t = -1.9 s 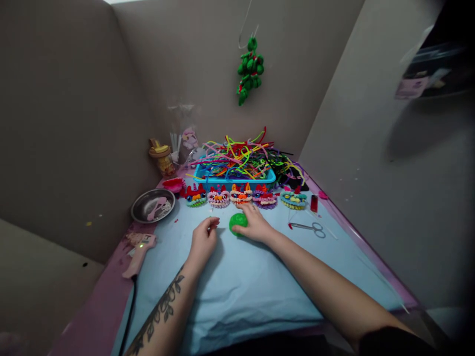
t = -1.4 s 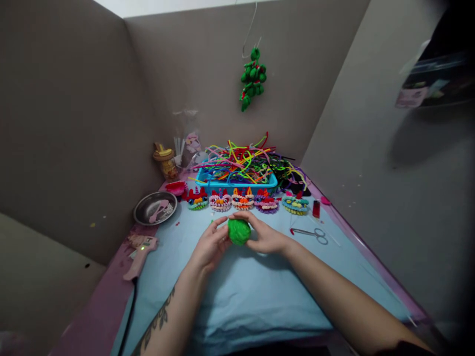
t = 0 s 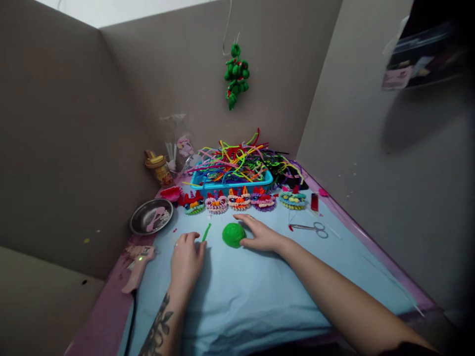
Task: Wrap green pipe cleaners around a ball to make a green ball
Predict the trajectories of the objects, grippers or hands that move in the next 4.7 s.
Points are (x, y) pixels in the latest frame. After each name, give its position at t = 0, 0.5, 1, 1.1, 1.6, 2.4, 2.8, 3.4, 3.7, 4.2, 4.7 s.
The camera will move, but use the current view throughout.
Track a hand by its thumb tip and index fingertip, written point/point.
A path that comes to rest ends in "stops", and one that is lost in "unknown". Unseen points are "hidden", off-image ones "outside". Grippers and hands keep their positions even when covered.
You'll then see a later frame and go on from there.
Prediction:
green pipe-cleaner ball: (234, 234) (233, 234) (238, 225) (235, 218) (232, 218) (239, 217) (243, 219) (246, 220) (246, 219) (235, 211) (238, 212)
green pipe cleaner: (203, 238) (235, 229) (272, 180) (267, 170) hidden hidden hidden hidden hidden hidden hidden
left hand: (207, 242)/(203, 239) (225, 242)/(224, 247) (241, 234)/(239, 207) (240, 223)/(234, 198) (233, 219)/(227, 200) (231, 210)/(236, 204) (237, 211)/(240, 205) (242, 215)/(241, 204) (240, 212)/(241, 203) (243, 218)/(237, 200) (246, 222)/(239, 200)
right hand: (243, 241)/(234, 216) (237, 230)/(233, 227) (279, 176)/(277, 178) (272, 167)/(270, 169) (251, 183)/(250, 180) (245, 212)/(250, 215) (248, 211)/(248, 208) (247, 209)/(242, 209) (249, 208)/(245, 210) (245, 208)/(245, 210) (241, 208)/(247, 216)

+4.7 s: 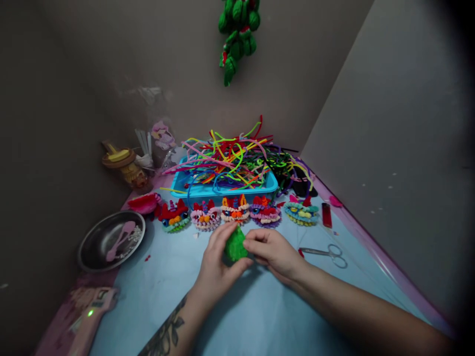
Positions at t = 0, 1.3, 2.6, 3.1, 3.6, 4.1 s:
right hand: (241, 243)/(249, 250) (244, 243)/(247, 239) (255, 239)/(251, 232) stops

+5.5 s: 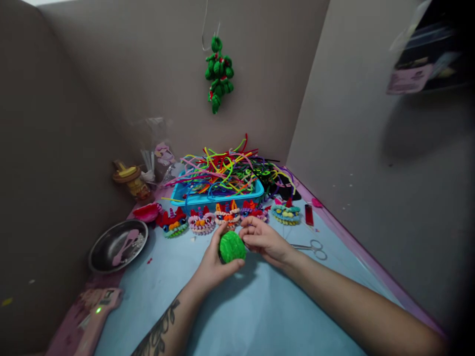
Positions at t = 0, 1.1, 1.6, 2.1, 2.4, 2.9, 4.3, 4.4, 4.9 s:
green pipe-cleaner ball: (232, 248) (222, 237) (230, 246) (230, 248) (232, 248) (233, 247) (230, 244) stops
left hand: (242, 259)/(227, 223) (209, 230)/(226, 228) (243, 258)/(231, 228) (241, 258)/(229, 227) (240, 255)/(230, 227) (238, 255)/(234, 229) (235, 252)/(228, 225) (234, 252)/(228, 226) (241, 254)/(224, 223)
right hand: (243, 238)/(242, 225) (241, 240)/(244, 239) (240, 249)/(239, 246) (241, 247)/(242, 254) (244, 247)/(244, 253) (241, 247)/(240, 245) (241, 244)/(244, 243) (242, 245)/(243, 243) (239, 245)/(240, 245)

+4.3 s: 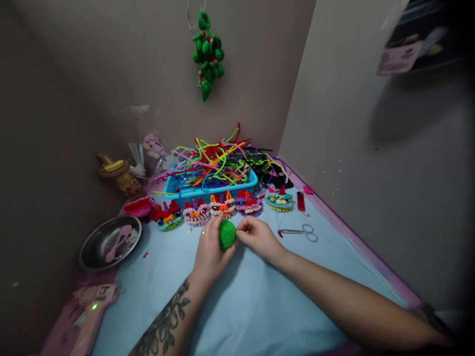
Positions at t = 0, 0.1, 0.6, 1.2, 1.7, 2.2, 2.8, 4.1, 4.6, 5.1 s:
left hand: (231, 241)/(223, 215) (230, 241)/(224, 216) (237, 242)/(219, 214) (241, 249)/(223, 214) (238, 244)/(218, 214) (237, 245)/(219, 214) (236, 243)/(222, 215) (238, 245)/(221, 215) stops

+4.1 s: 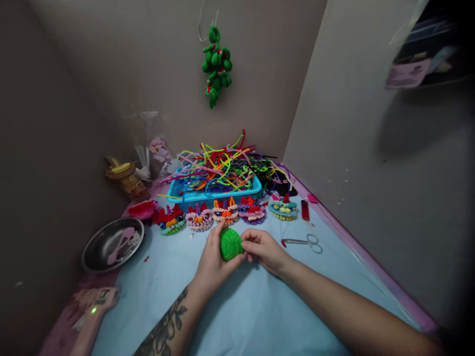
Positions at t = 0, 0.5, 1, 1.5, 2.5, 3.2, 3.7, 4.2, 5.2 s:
left hand: (241, 253)/(225, 222) (242, 255)/(225, 223) (242, 255)/(227, 224) (243, 255)/(229, 224) (240, 248)/(231, 226) (241, 251)/(229, 225) (246, 260)/(238, 231) (243, 256)/(233, 227) (240, 249)/(228, 222)
right hand: (240, 244)/(242, 244) (240, 245)/(243, 246) (240, 246)/(245, 247) (242, 248)/(243, 248) (241, 244)/(245, 249) (240, 240)/(244, 248) (244, 235)/(245, 243) (247, 234)/(244, 242) (240, 237)/(245, 247)

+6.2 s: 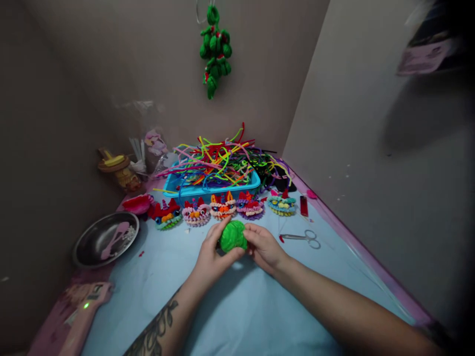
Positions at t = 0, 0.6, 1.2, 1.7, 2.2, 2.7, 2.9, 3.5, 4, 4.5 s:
green pipe-cleaner ball: (234, 237) (228, 235) (228, 239) (229, 241) (230, 244) (237, 248) (234, 244) stops
left hand: (242, 249)/(231, 219) (235, 241)/(224, 226) (237, 247)/(230, 222) (237, 248)/(231, 222) (241, 254)/(232, 225) (241, 259)/(242, 232) (240, 257)/(239, 231) stops
right hand: (242, 232)/(246, 240) (239, 237)/(241, 242) (239, 240)/(239, 244) (237, 241)/(240, 246) (240, 243)/(242, 245) (240, 246)/(247, 245) (240, 244)/(245, 244) (241, 240)/(245, 246) stops

